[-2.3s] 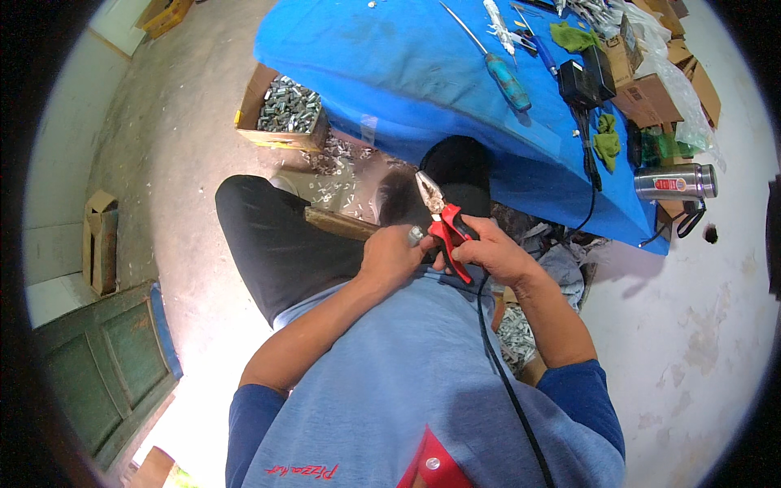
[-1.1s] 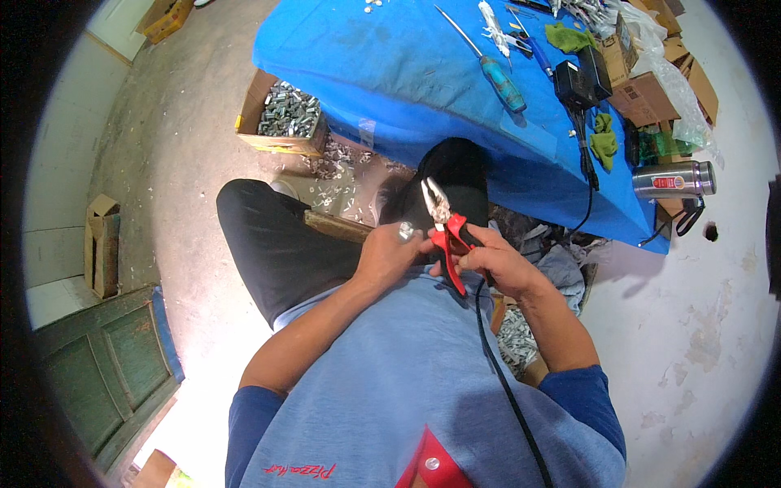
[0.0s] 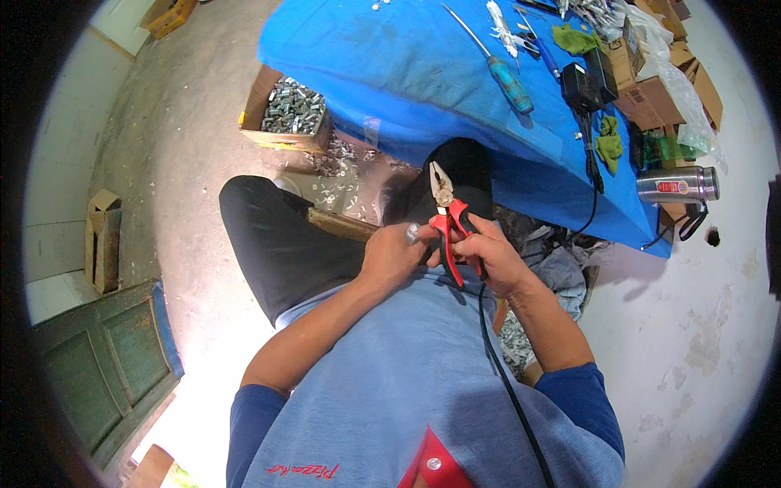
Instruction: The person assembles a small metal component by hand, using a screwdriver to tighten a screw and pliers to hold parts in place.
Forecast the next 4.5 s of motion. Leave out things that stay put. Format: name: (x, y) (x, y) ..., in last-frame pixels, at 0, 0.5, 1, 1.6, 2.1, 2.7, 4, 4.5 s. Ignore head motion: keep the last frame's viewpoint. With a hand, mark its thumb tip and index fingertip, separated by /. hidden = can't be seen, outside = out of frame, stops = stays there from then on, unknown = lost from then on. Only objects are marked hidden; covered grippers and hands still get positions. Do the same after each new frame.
red and black pliers: (450, 217) (446, 215) (456, 215) (457, 263) (454, 261) (533, 186) (556, 123) (556, 123)
teal-handled screwdriver: (495, 65) (495, 65) (495, 65) (495, 65) (495, 65) (495, 65) (498, 61) (477, 248)
left hand: (418, 240)/(421, 247) (419, 241)/(423, 243) (421, 239)/(417, 238) (420, 238)/(413, 236) (422, 237)/(413, 235) (420, 234)/(405, 244) stops
right hand: (461, 250)/(433, 228) (458, 243)/(428, 222) (470, 242)/(438, 222) (479, 286)/(455, 279) (474, 280)/(452, 275) (528, 207)/(521, 202) (499, 83)/(514, 68) (506, 276)/(506, 248)

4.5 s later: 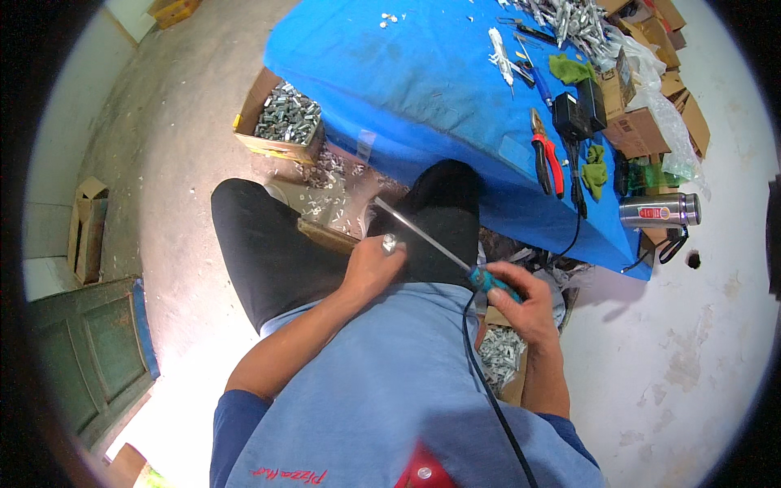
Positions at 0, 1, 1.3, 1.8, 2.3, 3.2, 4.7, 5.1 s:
red and black pliers: (543, 149) (543, 149) (543, 149) (543, 149) (543, 149) hidden (524, 224) (436, 284)
teal-handled screwdriver: (464, 267) (459, 291) (459, 288) (448, 286) (447, 288) (515, 89) (493, 78) (493, 78)
small silver metal component: (389, 244) (387, 240) (385, 240) (380, 231) (379, 231) (376, 238) (379, 238) (385, 238)
left hand: (404, 245)/(392, 257) (401, 242)/(388, 250) (401, 243)/(387, 252) (393, 235)/(387, 244) (392, 233)/(385, 244) (392, 241)/(384, 256) (394, 242)/(387, 254) (399, 240)/(391, 247)
right hand: (490, 295)/(490, 269) (486, 321)/(488, 298) (490, 311)/(486, 292) (479, 302)/(467, 291) (474, 303)/(465, 292) (522, 117)/(533, 102) (527, 255)/(496, 233) (452, 316)/(434, 310)

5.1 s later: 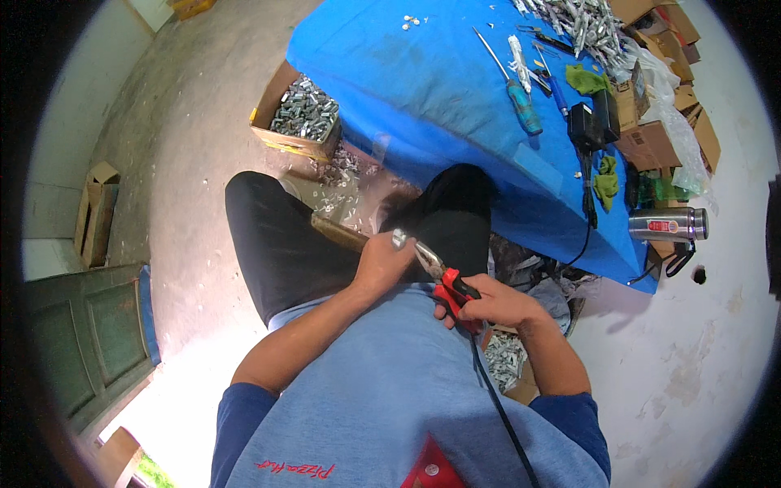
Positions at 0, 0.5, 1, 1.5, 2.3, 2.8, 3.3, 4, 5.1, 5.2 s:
red and black pliers: (449, 284) (435, 273) (438, 274) (447, 277) (448, 280) (432, 283) (432, 282) (440, 296) stops
small silver metal component: (399, 238) (399, 240) (401, 237) (405, 244) (406, 250) (396, 245) (396, 238) (387, 270) (386, 257) (387, 260)
left hand: (413, 240)/(405, 247) (416, 245)/(406, 248) (410, 243)/(399, 240) (414, 250)/(402, 244) (410, 257)/(401, 253) (404, 250)/(400, 251) (411, 233)/(399, 250) (418, 272)/(399, 286) (412, 238)/(398, 261) (409, 240)/(395, 260)
right hand: (462, 317)/(444, 311) (454, 301)/(434, 295) (454, 297)/(428, 296) (461, 296)/(443, 300) (453, 295)/(446, 304) (443, 289)/(425, 309) (449, 286)/(430, 313) (458, 296)/(436, 319) (452, 317)/(436, 319) (458, 319)/(444, 317)

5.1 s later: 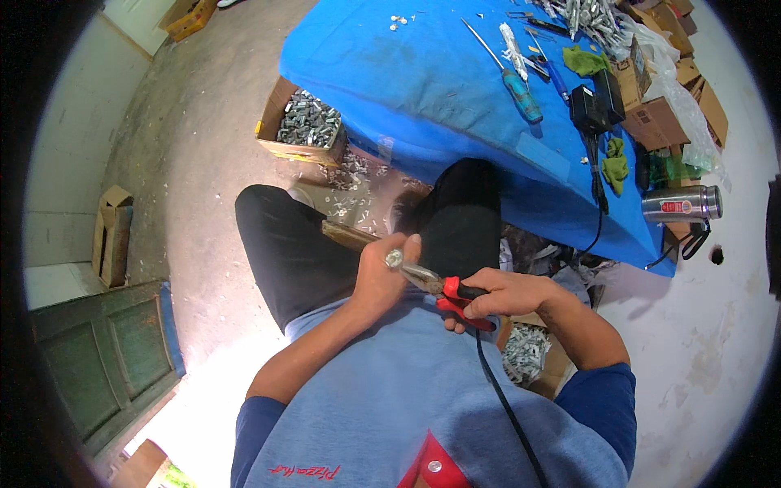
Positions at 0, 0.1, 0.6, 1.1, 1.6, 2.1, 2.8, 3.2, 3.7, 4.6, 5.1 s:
red and black pliers: (449, 294) (451, 292) (447, 289) (446, 288) (456, 285) (452, 276) (458, 261) (447, 258) (448, 264) (449, 284) (456, 270)
small silver metal component: (394, 259) (395, 261) (396, 259) (400, 259) (406, 275) (399, 263) (389, 238) (397, 247) (400, 254) stops
left hand: (418, 238)/(407, 261) (415, 240)/(404, 260) (409, 240)/(401, 250) (411, 243)/(400, 250) (424, 271)/(406, 275) (412, 239)/(400, 254) (399, 213)/(389, 230) (404, 229)/(396, 238) (406, 237)/(399, 245) (412, 233)/(402, 239) (413, 235)/(402, 242)
right hand: (462, 314)/(447, 317) (469, 317)/(455, 315) (461, 313)/(459, 301) (462, 313)/(465, 309) (482, 305)/(475, 283) (475, 301)/(466, 290) (477, 287)/(466, 261) (470, 279)/(470, 258) (475, 285)/(478, 265) (462, 309)/(443, 305) (473, 299)/(467, 278)

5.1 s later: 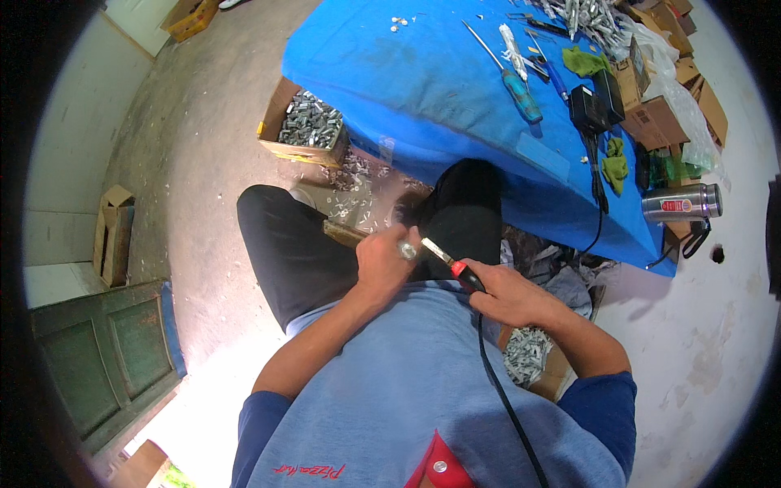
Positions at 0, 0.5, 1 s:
right hand: (475, 297)/(468, 277) (480, 286)/(483, 269) (478, 285)/(479, 269)

